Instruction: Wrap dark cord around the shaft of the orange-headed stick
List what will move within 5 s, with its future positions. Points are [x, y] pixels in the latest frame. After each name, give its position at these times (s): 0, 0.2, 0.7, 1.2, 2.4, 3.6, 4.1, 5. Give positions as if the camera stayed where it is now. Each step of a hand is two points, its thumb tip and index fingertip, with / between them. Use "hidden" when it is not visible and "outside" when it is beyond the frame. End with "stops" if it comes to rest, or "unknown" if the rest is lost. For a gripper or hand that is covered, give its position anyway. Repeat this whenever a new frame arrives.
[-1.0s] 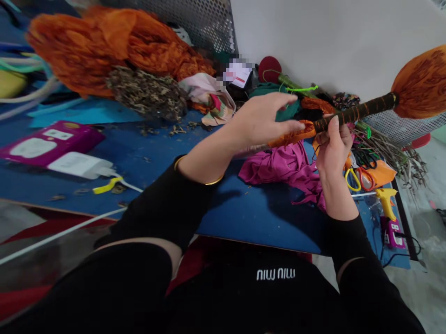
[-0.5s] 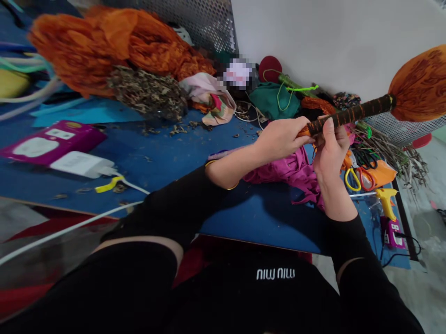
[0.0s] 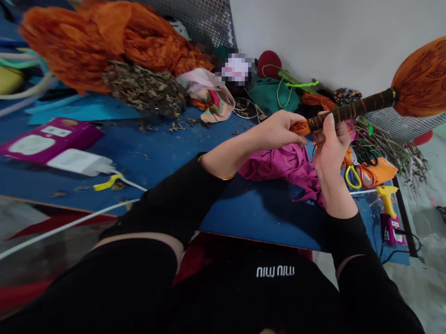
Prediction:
orange-headed stick: [319, 122] [319, 121] [322, 120] [322, 121] [308, 122] [305, 137] [288, 114] [308, 109]
dark cord: [314, 148] [314, 148] [316, 146] [316, 147] [329, 126] [323, 119] [357, 124] [304, 125]
left hand: [306, 145]/[301, 137] [307, 137]/[298, 135] [306, 133]/[310, 121] [301, 131]/[306, 119] [298, 130]/[303, 120] [301, 136]/[309, 135] [280, 116]/[284, 107] [295, 117]/[302, 108]

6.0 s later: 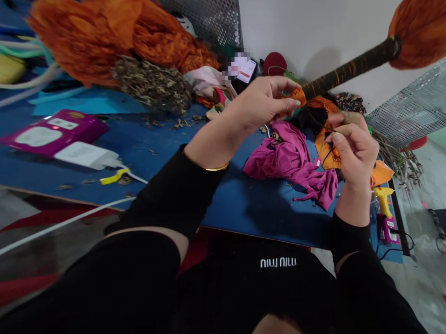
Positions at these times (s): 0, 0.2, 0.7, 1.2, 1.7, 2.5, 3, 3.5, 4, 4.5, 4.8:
orange-headed stick: [308, 92] [298, 66] [301, 64] [320, 85] [336, 136] [333, 128] [319, 107] [323, 121] [319, 130] [315, 138] [313, 141]
dark cord: [329, 147] [331, 164] [306, 126] [309, 151] [313, 175] [315, 163] [324, 133] [324, 149] [332, 147] [334, 126] [330, 128]
magenta cloth: [287, 161] [287, 161] [287, 161] [288, 125] [288, 91] [289, 86] stops
left hand: [295, 105]/[303, 97] [287, 84]/[294, 76] [281, 89]/[297, 66] [302, 113]/[316, 91] [324, 148]/[334, 137] [319, 140]/[325, 126] [309, 123]/[312, 109] [312, 133]/[315, 128] unknown
right hand: [335, 135]/[327, 144] [341, 172]/[329, 180] [305, 145]/[301, 136] unknown

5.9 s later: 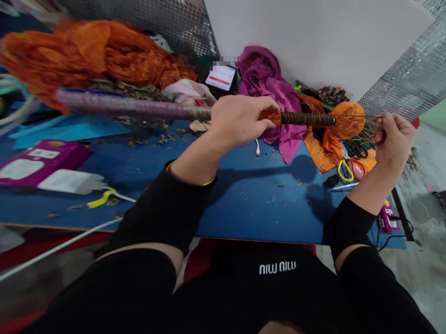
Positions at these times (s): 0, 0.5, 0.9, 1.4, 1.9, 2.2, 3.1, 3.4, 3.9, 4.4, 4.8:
orange-headed stick: [277, 117] [283, 111] [299, 107] [301, 111] [301, 117] [298, 112] [299, 134] [299, 134] [300, 140] [298, 136] [284, 124]
dark cord: [369, 116] [335, 135] [300, 155] [302, 127] [299, 158] [299, 150] [300, 149] [300, 150] [300, 155] [307, 149] [366, 115]
left hand: [269, 121]/[276, 111] [277, 114]/[275, 106] [286, 119]/[291, 108] [290, 122]/[296, 118] [294, 129]/[294, 130] [291, 128]/[290, 127] [294, 139]/[297, 132] [292, 138]/[295, 131] [292, 144]/[300, 130] [290, 138]/[295, 133] [278, 128]/[284, 120]

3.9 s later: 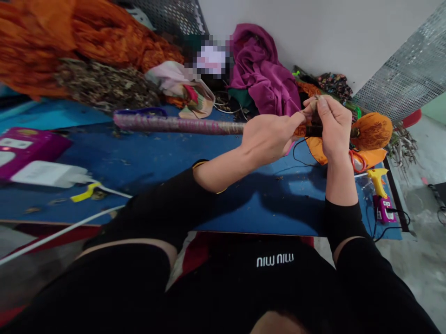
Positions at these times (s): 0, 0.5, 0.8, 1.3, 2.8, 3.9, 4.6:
orange-headed stick: [298, 131] [296, 126] [282, 113] [284, 105] [296, 102] [297, 120] [294, 124]
dark cord: [298, 147] [306, 140] [369, 105] [342, 113] [301, 134] [312, 136] [308, 137]
left hand: [290, 135]/[298, 120] [288, 128]/[294, 123] [275, 117]/[281, 109] [273, 113]/[280, 105] [287, 118]/[291, 119] [288, 127]/[293, 123] [285, 129]/[290, 123]
right hand: [318, 95]/[303, 110] [331, 89]/[320, 113] [400, 94]/[389, 112] [352, 103]/[352, 118] [312, 109]/[298, 126] [322, 93]/[314, 105] [320, 83]/[307, 107]

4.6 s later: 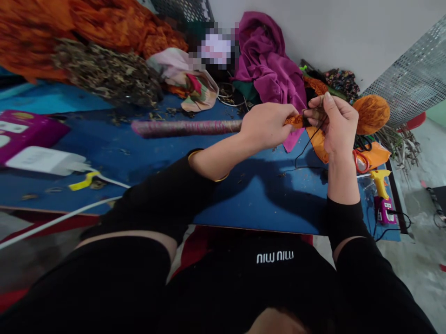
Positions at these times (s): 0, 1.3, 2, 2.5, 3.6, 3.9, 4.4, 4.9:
orange-headed stick: [300, 121] [304, 138] [288, 108] [295, 96] [314, 105] [313, 109] [309, 109] [305, 119]
dark cord: [314, 135] [313, 156] [368, 117] [343, 116] [314, 141] [315, 139] [322, 138] [319, 134]
left hand: [290, 125]/[295, 120] [295, 137]/[304, 133] [277, 108]/[289, 101] [282, 106]/[294, 97] [300, 118]/[308, 114] [301, 123]/[306, 117] [298, 121]/[302, 116] [297, 129]/[300, 123]
right hand: [330, 79]/[315, 104] [305, 95]/[306, 117] [387, 105]/[383, 119] [348, 111]/[346, 117] [343, 93]/[326, 119] [334, 98]/[315, 123] [333, 106]/[314, 122] [328, 100]/[308, 118]

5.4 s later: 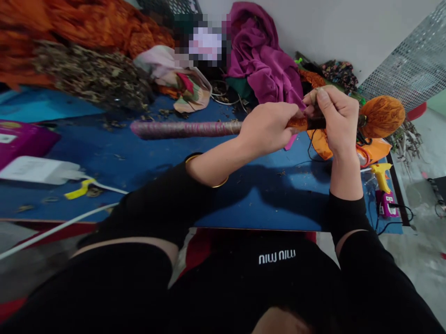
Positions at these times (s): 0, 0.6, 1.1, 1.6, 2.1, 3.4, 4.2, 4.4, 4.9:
orange-headed stick: [302, 124] [303, 127] [300, 124] [284, 111] [294, 103] [306, 97] [304, 110] [304, 112] [303, 121]
dark cord: [311, 139] [314, 141] [327, 116] [369, 105] [341, 110] [304, 138] [314, 132] [312, 129] [306, 133]
left hand: [295, 130]/[300, 122] [292, 132]/[305, 117] [291, 124]/[301, 119] [274, 114]/[284, 106] [279, 110]/[290, 100] [294, 114]/[299, 109] [292, 121]/[297, 114] [292, 123]/[298, 116] [289, 128]/[299, 116]
right hand: [317, 85]/[303, 108] [316, 80]/[307, 108] [342, 72]/[336, 100] [386, 101]/[386, 105] [347, 103]/[347, 108] [326, 93]/[309, 114] [333, 89]/[314, 111] [332, 86]/[314, 108] [317, 82]/[303, 103]

